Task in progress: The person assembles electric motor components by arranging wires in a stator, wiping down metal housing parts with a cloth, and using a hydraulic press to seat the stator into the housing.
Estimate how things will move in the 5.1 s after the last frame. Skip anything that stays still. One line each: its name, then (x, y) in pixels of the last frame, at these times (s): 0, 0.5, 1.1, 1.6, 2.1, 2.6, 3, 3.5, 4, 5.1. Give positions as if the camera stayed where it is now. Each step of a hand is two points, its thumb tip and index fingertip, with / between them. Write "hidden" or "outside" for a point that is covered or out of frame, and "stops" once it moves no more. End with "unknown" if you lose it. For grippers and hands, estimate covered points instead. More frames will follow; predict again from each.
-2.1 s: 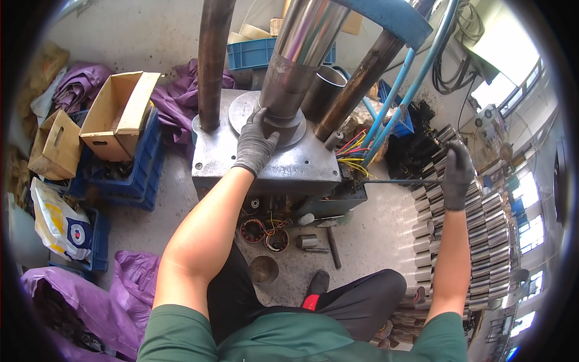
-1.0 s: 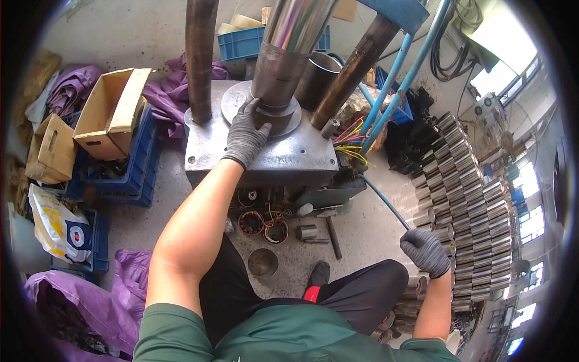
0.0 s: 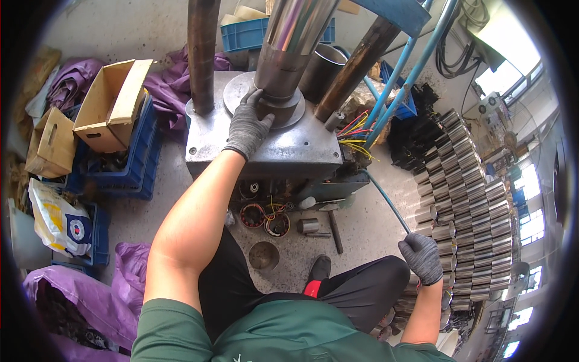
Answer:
blue press lever with ball knob: (391, 205) (392, 205) (393, 202) (393, 201) (393, 201) (392, 200) (393, 200) (394, 202) (393, 197) (410, 175)
right hand: (401, 244)/(407, 245) (403, 243)/(407, 243) (405, 244)/(404, 236) (409, 242)/(405, 235) (408, 246)/(403, 240) (409, 243)/(404, 237) (410, 243)/(404, 236) (409, 244)/(403, 238) (412, 238)/(406, 230) (450, 156)/(450, 149)

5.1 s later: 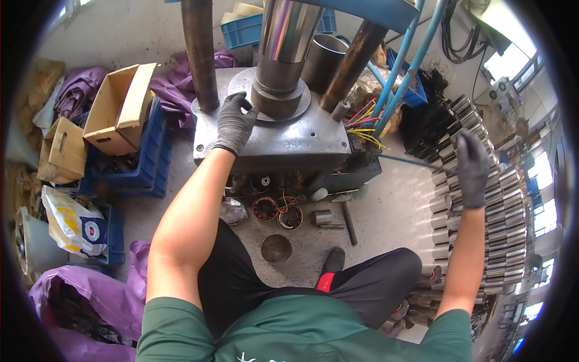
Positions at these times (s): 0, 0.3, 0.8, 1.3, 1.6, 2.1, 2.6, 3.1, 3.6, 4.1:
blue press lever with ball knob: (421, 163) (421, 141) (422, 140) (426, 136) (424, 139) (426, 161) (419, 188) stops
shiny steel motor housing: (289, 27) (289, 27) (289, 27) (289, 27) (289, 27) (289, 27) (289, 27) (295, 31) (332, 80) (332, 158)
left hand: (257, 109)/(249, 100) (237, 120)/(231, 118) (243, 118)/(236, 113) (249, 134)/(242, 126) (263, 138)/(257, 129) (302, 137)/(298, 131) (331, 129)/(327, 129) (304, 112)/(304, 110) (273, 91)/(288, 87) (291, 106)/(291, 97)
right hand: (458, 142)/(458, 135) (449, 89)/(452, 89) (446, 85)/(450, 87) (449, 87)/(452, 93) (448, 90)/(451, 96) (457, 132)/(459, 130) (365, 79)/(369, 55) (285, 21)/(283, 21) (291, 104)/(295, 105) (330, 176)/(322, 176)

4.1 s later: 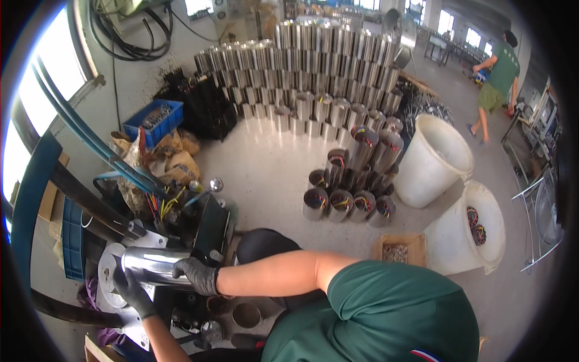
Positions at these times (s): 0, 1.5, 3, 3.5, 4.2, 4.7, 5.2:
shiny steel motor housing: (158, 267) (213, 283) (292, 220) (293, 191) (301, 178) (295, 181) (295, 181)
dull gray metal press sleeve: hidden (144, 267) (133, 281) (135, 281) (141, 276) (146, 263) (147, 261)
left hand: (123, 269)/(118, 264) (110, 242)/(111, 246) (102, 252)/(105, 258) (102, 256)/(106, 260) (107, 257)/(108, 261) (118, 272)/(112, 273) (134, 279)/(143, 274)
right hand: (172, 273)/(172, 278) (222, 279)/(214, 282) (294, 233)/(295, 229) (290, 199)/(289, 198) (284, 188)/(282, 183) (175, 263)/(169, 257) (146, 263)/(146, 265)

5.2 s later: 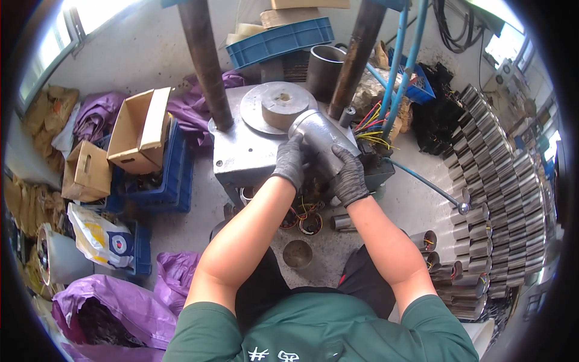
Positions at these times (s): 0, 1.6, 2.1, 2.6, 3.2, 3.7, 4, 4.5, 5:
dull gray metal press sleeve: (324, 142) (291, 79) hidden hidden hidden (289, 78) stops
ring stator with red coils: (310, 223) (310, 223) (310, 223) hidden hidden (322, 199) (349, 170) (361, 167) (362, 163)
left hand: (301, 135)/(306, 141) (288, 116)/(295, 119) (262, 116)/(272, 112) (292, 123)/(301, 123) (302, 125)/(309, 124) (296, 121)/(304, 121) (303, 136)/(309, 133) (341, 175)/(337, 154) (339, 169)/(336, 152)
right hand: (337, 148)/(325, 144) (278, 37)/(281, 31) (328, 228)/(319, 225) (316, 242)/(314, 231) (320, 232)/(315, 221) (337, 211)/(335, 194) (367, 178)/(358, 164) (383, 178)/(369, 173) (382, 168)/(364, 164)

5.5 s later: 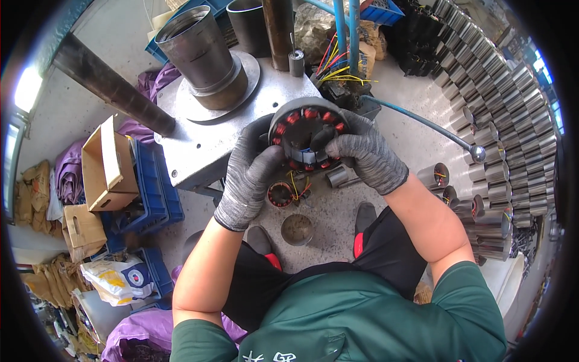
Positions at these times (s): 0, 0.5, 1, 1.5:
ring stator with red coils: (308, 134) (252, 116) (208, 110) (236, 118)
thin metal pick tool: (293, 43) (301, 62) (313, 90) (328, 133)
left hand: (282, 149)/(277, 119) (252, 136)/(250, 118) (218, 125)/(217, 114) (239, 137)/(247, 127)
right hand: (331, 145)/(316, 118) (310, 91)/(311, 64) (305, 45)/(311, 43) (345, 132)/(328, 112)

